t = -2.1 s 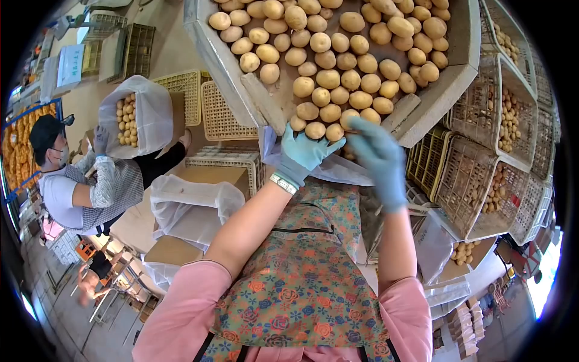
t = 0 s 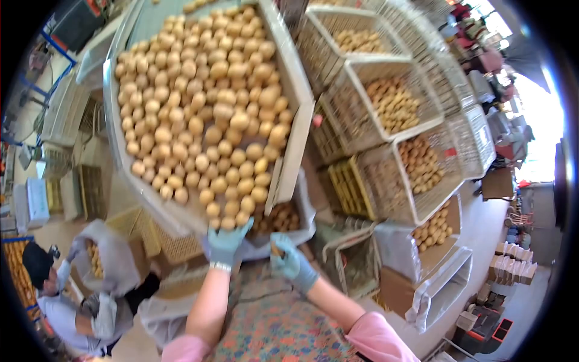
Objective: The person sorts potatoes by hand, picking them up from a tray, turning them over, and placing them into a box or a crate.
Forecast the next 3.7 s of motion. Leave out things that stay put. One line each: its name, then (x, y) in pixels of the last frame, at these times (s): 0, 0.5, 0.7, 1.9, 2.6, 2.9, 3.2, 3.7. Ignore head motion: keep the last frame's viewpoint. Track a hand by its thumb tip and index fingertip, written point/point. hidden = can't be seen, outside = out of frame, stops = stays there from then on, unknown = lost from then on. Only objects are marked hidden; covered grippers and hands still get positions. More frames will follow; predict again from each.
oval tan potato: hidden hidden hidden hidden (246, 186) (246, 186) (246, 186) (225, 183)
right hand: (280, 244)/(274, 238) (361, 132)/(351, 127) (251, 210)/(249, 203) (209, 164)/(209, 158) (313, 119)/(314, 104) (215, 232)/(201, 224) (243, 210)/(230, 198) (221, 189)/(220, 178)

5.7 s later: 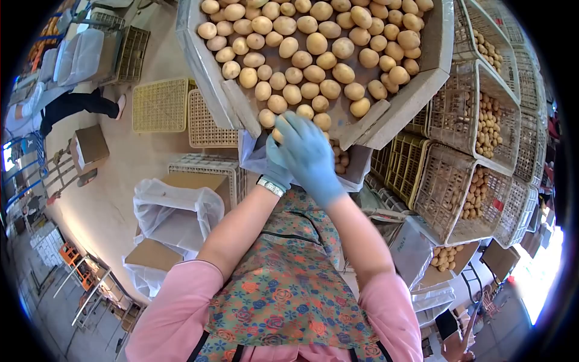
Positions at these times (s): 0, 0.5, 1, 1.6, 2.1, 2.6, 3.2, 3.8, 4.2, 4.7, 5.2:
left hand: (280, 132)/(301, 118) (266, 124)/(295, 115) (279, 130)/(292, 121) (269, 122)/(297, 110) (267, 128)/(289, 116) (264, 127)/(285, 115) (303, 138)/(299, 119) (267, 126)/(286, 117) (270, 123)/(295, 117) stops
right hand: (285, 141)/(283, 126) (349, 138)/(349, 124) (347, 124)/(349, 118) (319, 129)/(310, 113) (307, 174)/(302, 158) (290, 123)/(282, 112) (307, 171)/(308, 161) (286, 88)/(285, 77) (284, 85)/(278, 74) (347, 167)/(345, 152) (312, 65)/(320, 58)

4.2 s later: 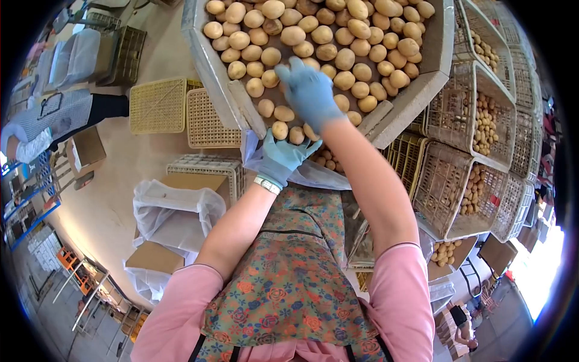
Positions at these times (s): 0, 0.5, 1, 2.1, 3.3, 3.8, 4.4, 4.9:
left hand: (275, 124)/(299, 117) (272, 120)/(296, 112) (273, 123)/(296, 114) (274, 119)/(297, 108) (298, 137)/(303, 122) (321, 149)/(306, 121) (317, 149)/(312, 126) (315, 145)/(313, 126)
right hand: (290, 86)/(284, 75) (352, 166)/(351, 152) (319, 66)/(326, 60) (377, 222)/(375, 218) (305, 118)/(297, 98) (457, 189)/(468, 180) (489, 129)/(492, 127) (456, 106)/(457, 100)

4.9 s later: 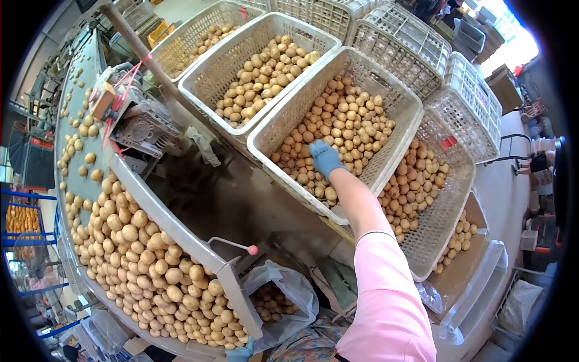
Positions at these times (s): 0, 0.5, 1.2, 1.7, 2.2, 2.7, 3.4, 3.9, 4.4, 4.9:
yellow potato: hidden hidden hidden (188, 330) (192, 326) (281, 340) hidden hidden hidden hidden
small tan potato: hidden hidden hidden hidden hidden (210, 330) (213, 326) (260, 345) (258, 347) (299, 359)
round tan potato: hidden hidden hidden hidden hidden hidden hidden (234, 336) (244, 348) (288, 353)
left hand: (251, 336)/(242, 326) (249, 333)/(240, 322) (223, 349)/(225, 331) (230, 344)/(226, 335) (229, 339)/(233, 328) (228, 341)/(233, 328) (232, 346)/(231, 332) (226, 345)/(230, 332) (231, 340)/(234, 328) (224, 343)/(232, 329)
right hand: (314, 156)/(309, 149) (314, 151)/(311, 143) (282, 358)/(274, 354) (225, 350)/(212, 347) (199, 329)/(195, 325) (286, 341)/(277, 328) (219, 340)/(212, 338) (244, 347)/(245, 343) (246, 357)/(241, 342) (297, 349)/(284, 352)

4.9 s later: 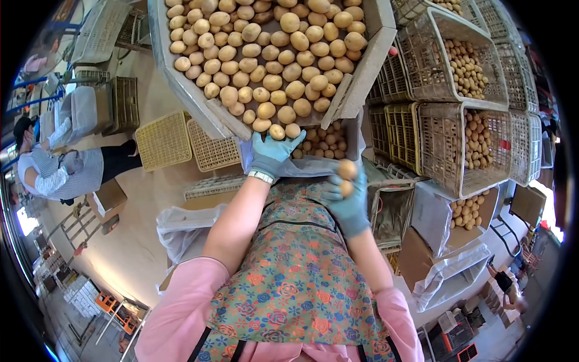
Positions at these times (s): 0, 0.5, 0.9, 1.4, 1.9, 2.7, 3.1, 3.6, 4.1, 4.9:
small yellow potato: hidden hidden hidden hidden (260, 110) (294, 142) (306, 172) (375, 211) hidden hidden
oval yellow potato: hidden hidden hidden hidden (270, 107) (278, 135) (296, 158) (385, 202) (365, 188) (312, 184)
left hand: (261, 122)/(282, 114) (263, 121)/(282, 112) (256, 126)/(274, 114) (254, 130)/(268, 117) (253, 128)/(274, 114) (258, 128)/(278, 120) (254, 127)/(287, 115) (261, 120)/(284, 112) (266, 124)/(284, 111) (261, 126)/(283, 116)
right hand: (364, 168)/(343, 165) (414, 213)/(409, 212) (317, 160)/(319, 145) (266, 132)/(254, 114) (271, 113)/(270, 99) (277, 151)/(273, 123) (300, 162)/(290, 147) (393, 201)/(381, 192) (378, 188)/(363, 175) (304, 199)/(314, 167)

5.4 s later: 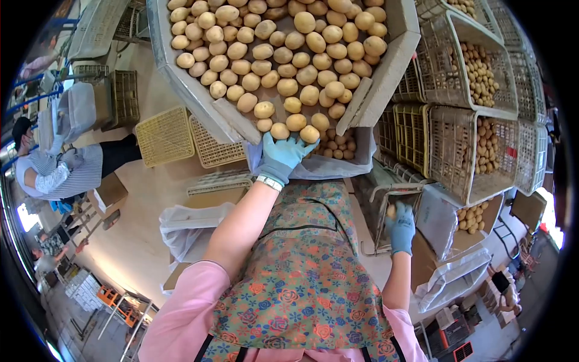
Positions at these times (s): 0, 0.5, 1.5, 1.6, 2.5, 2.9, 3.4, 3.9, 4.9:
left hand: (269, 127)/(293, 119) (264, 132)/(287, 118) (263, 130)/(283, 118) (263, 130)/(284, 117) (266, 134)/(285, 118) (272, 136)/(283, 124) (262, 133)/(282, 120) (286, 137)/(286, 119) (267, 134)/(283, 117)
right hand: (385, 215)/(395, 201) (266, 130)/(275, 101) (322, 125)/(315, 106) (329, 118)/(322, 97) (340, 118)/(339, 100) (264, 100)/(280, 78) (326, 136)/(317, 116) (267, 132)/(261, 106) (269, 133)/(261, 109)

